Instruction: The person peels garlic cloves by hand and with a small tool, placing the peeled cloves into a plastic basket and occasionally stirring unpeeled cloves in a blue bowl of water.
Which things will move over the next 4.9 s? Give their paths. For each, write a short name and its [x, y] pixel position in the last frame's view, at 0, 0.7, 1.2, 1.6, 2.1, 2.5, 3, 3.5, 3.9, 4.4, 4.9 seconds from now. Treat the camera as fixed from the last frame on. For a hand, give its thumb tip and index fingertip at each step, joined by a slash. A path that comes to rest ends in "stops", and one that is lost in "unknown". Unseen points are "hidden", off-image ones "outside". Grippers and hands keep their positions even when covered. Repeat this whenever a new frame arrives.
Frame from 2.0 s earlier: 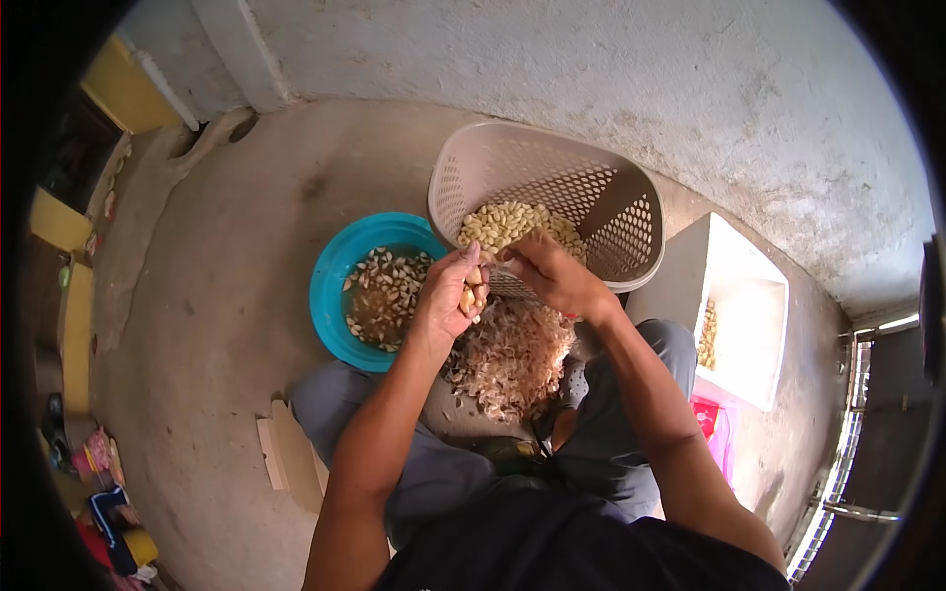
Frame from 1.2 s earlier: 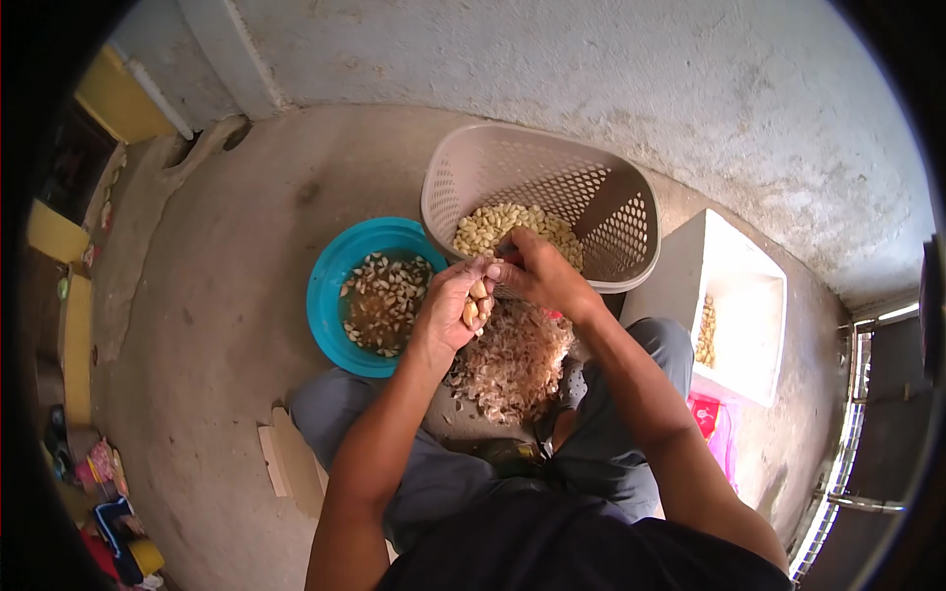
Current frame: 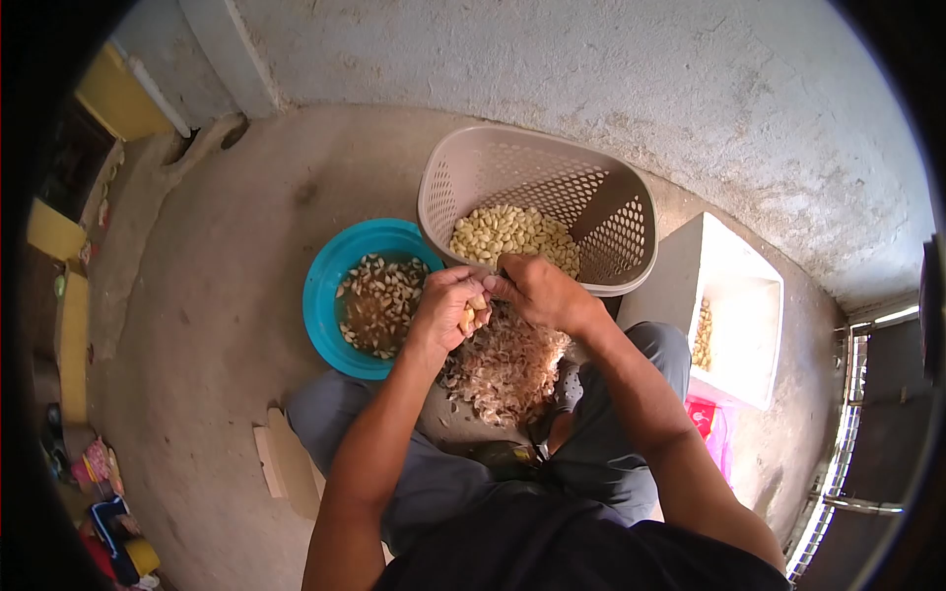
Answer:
small red-handled knife: hidden hidden hidden hidden hidden hidden [528, 288] [534, 294] [543, 303] [539, 302] [528, 298]
left hand: [482, 275]/[491, 277] [488, 279]/[494, 280] [484, 287]/[490, 291] [485, 288]/[492, 290] [477, 295]/[490, 288] [464, 264]/[478, 268] [472, 258]/[487, 273] [488, 266]/[493, 279] [493, 277]/[495, 288] [489, 278]/[492, 285] [485, 272]/[489, 284]
right hand: [489, 287]/[508, 279] [489, 286]/[515, 271] [491, 292]/[513, 275] [491, 294]/[511, 280] [491, 301]/[507, 285] [476, 307]/[491, 285] [500, 278]/[507, 270] [496, 278]/[509, 271] [499, 286]/[508, 288] [498, 282]/[502, 284] [494, 264]/[494, 265]

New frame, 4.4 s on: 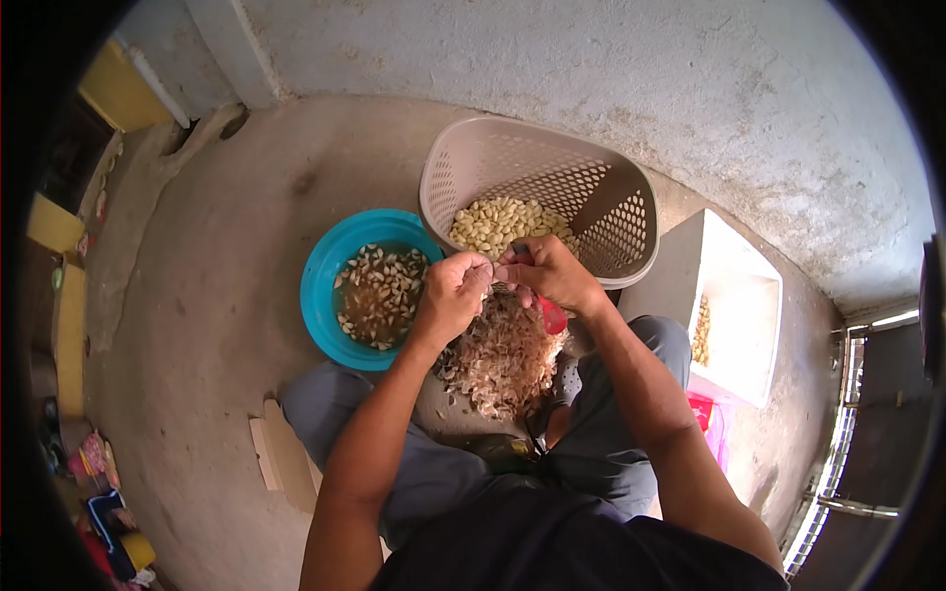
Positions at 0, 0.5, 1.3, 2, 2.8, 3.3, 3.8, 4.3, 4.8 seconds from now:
small red-handled knife: [541, 293] [531, 288] [523, 300] [530, 302] [651, 381] [586, 380] [559, 408] [533, 433] [547, 412]
handful of garlic cloves: [482, 302] [480, 296] [476, 301] [465, 300] [488, 379] [477, 376] [460, 358] [454, 357] [504, 390]
garlic clove: [495, 270] [494, 252] [484, 259] [487, 257] [635, 317] hidden hidden hidden hidden
garlic clove: hidden hidden hidden hidden hidden hidden hidden [476, 399] [522, 361]
left hand: [491, 268]/[493, 275] [488, 261]/[491, 274] [481, 263]/[485, 269] [471, 258]/[474, 270] [515, 340]/[510, 347] [481, 325]/[493, 343] [449, 318]/[462, 330] [438, 313]/[453, 323] [523, 357]/[523, 362]
right hand: [500, 272]/[504, 274] [496, 253]/[496, 254] [487, 260]/[483, 265] [493, 263]/[489, 257] [639, 326]/[639, 304] [544, 347]/[543, 319] [490, 396]/[495, 379] [482, 409]/[490, 409] [530, 375]/[538, 362]

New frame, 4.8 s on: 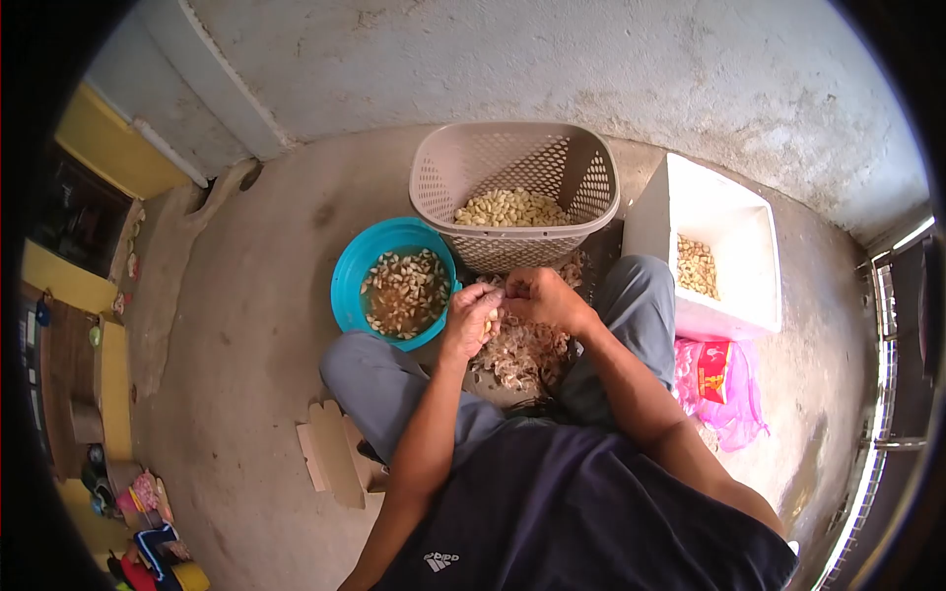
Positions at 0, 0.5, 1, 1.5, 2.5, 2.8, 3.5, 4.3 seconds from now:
small red-handled knife: [528, 335] [536, 315] [534, 317] [537, 314] [533, 321] [538, 311] [550, 321] [532, 334]
garlic clove: [500, 294] [482, 282] [492, 288] [501, 288] [500, 294] [516, 274] hidden hidden
left hand: [499, 290]/[503, 296] [472, 278]/[479, 286] [486, 284]/[492, 292] [495, 295]/[498, 294] [493, 295]/[496, 297] [493, 297]/[496, 299] [488, 287]/[495, 291] [478, 288]/[487, 297]
right hand: [507, 304]/[513, 293] [506, 288]/[508, 286] [495, 291]/[501, 288] [503, 286]/[508, 290] [501, 285]/[506, 293] [521, 262]/[519, 268] [508, 305]/[504, 292] [486, 313]/[494, 304]

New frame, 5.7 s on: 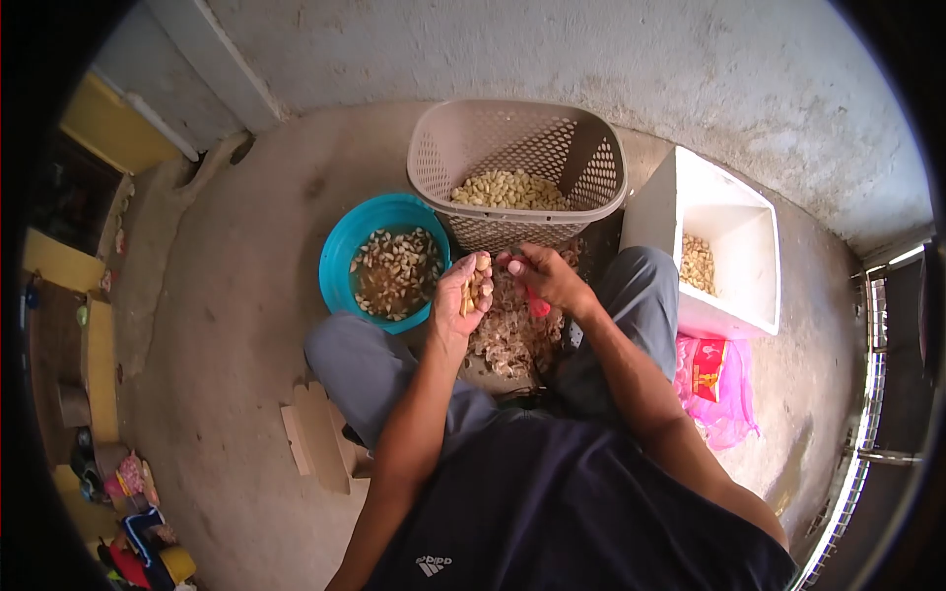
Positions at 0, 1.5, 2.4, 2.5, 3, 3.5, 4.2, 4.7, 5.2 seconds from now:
small red-handled knife: [528, 290] hidden hidden hidden [547, 271] hidden hidden [523, 291] hidden
handful of garlic cloves: [473, 294] [479, 314] [485, 324] [485, 323] [481, 328] [480, 320] [484, 325] [482, 317] [480, 316]
garlic clove: [482, 262] [491, 282] [495, 285] [494, 287] [489, 286] [490, 279] [493, 284] [484, 275] [495, 262]
left hand: [468, 256]/[482, 255] [479, 267]/[494, 275] [490, 274]/[500, 280] [487, 274]/[500, 281] [484, 276]/[493, 284] [475, 266]/[488, 282] [484, 272]/[494, 281] [478, 265]/[484, 269] [480, 266]/[489, 270]
right hand: [508, 266]/[509, 269] [494, 294]/[517, 275] [500, 295]/[521, 270] [500, 297]/[521, 273] [503, 294]/[509, 275] [490, 289]/[514, 268] [495, 297]/[517, 278] [483, 281]/[498, 280] [496, 260]/[515, 267]

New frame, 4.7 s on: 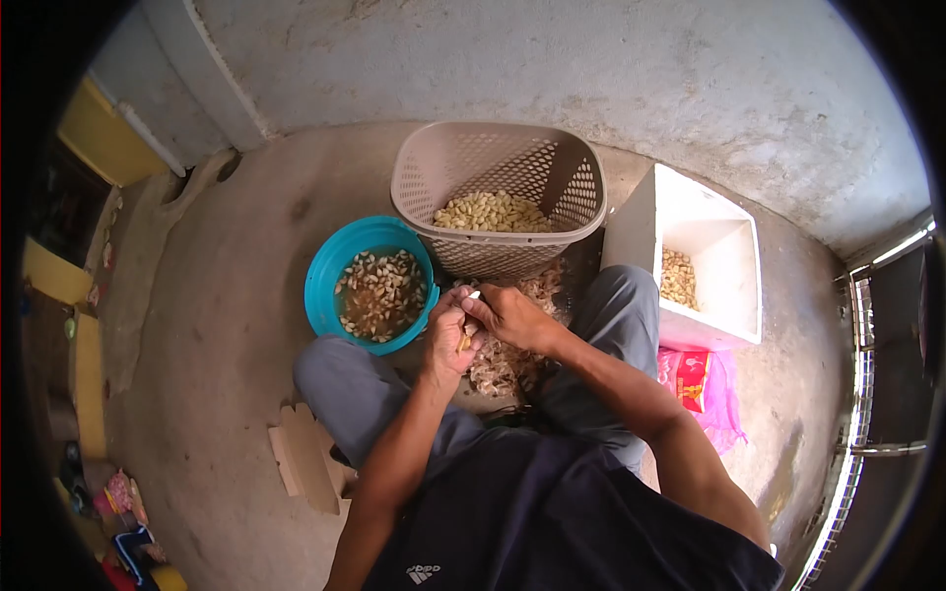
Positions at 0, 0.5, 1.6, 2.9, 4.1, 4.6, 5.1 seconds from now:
small red-handled knife: [506, 313] hidden [519, 323] [525, 317] [524, 324] [521, 332] [521, 333]
garlic clove: [467, 298] [478, 286] [481, 297] stops
left hand: [461, 289]/[467, 292] [463, 290]/[472, 294] [473, 294]/[476, 293] [477, 296]/[482, 301] stops
right hand: [466, 305]/[481, 303] [478, 284]/[497, 290] [481, 300]/[496, 301] [494, 292]/[500, 287] [490, 300]/[490, 301] [486, 298]/[484, 302] [494, 296]/[492, 297]

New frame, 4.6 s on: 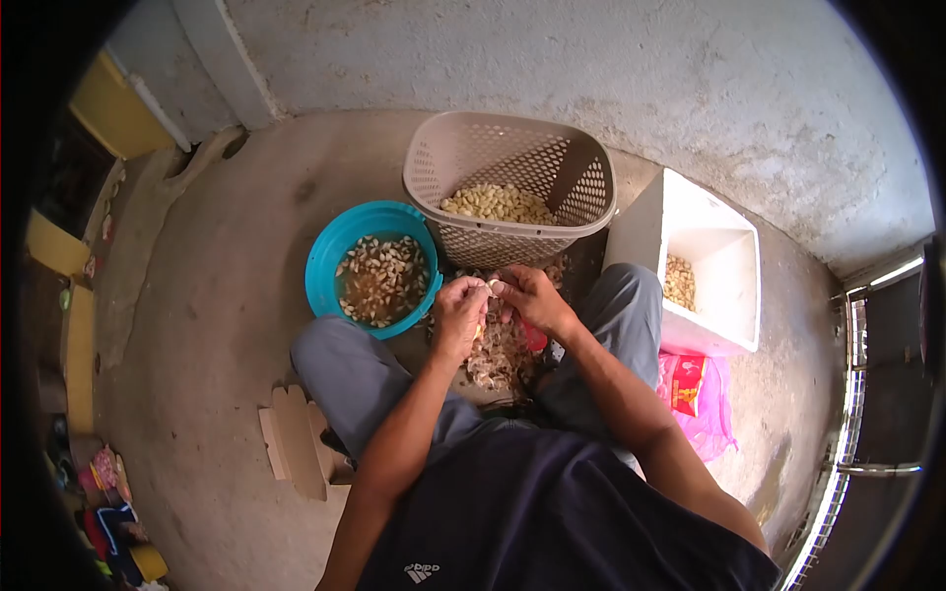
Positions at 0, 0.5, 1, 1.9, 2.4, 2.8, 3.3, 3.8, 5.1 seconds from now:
small red-handled knife: [528, 321] [528, 322] [533, 320] [543, 308] [523, 361] [520, 373] [512, 363] hidden [511, 307]
handful of garlic cloves: [479, 328] [476, 329] [477, 332] [451, 310] [436, 298] [441, 289] [444, 290] [441, 293] [465, 297]
left hand: [485, 287]/[488, 291] [488, 285]/[490, 292] [487, 291]/[489, 297] [485, 282]/[479, 271] [442, 249]/[445, 248] [450, 245]/[453, 246] [452, 245]/[455, 247] [447, 244]/[448, 244] [456, 256]/[470, 266]
right hand: [495, 284]/[493, 288] [504, 283]/[500, 284] [492, 293]/[496, 295] [501, 290]/[502, 286] [491, 333]/[496, 327] [497, 343]/[504, 346] [484, 338]/[491, 344] [492, 294]/[495, 294] [475, 275]/[481, 275]

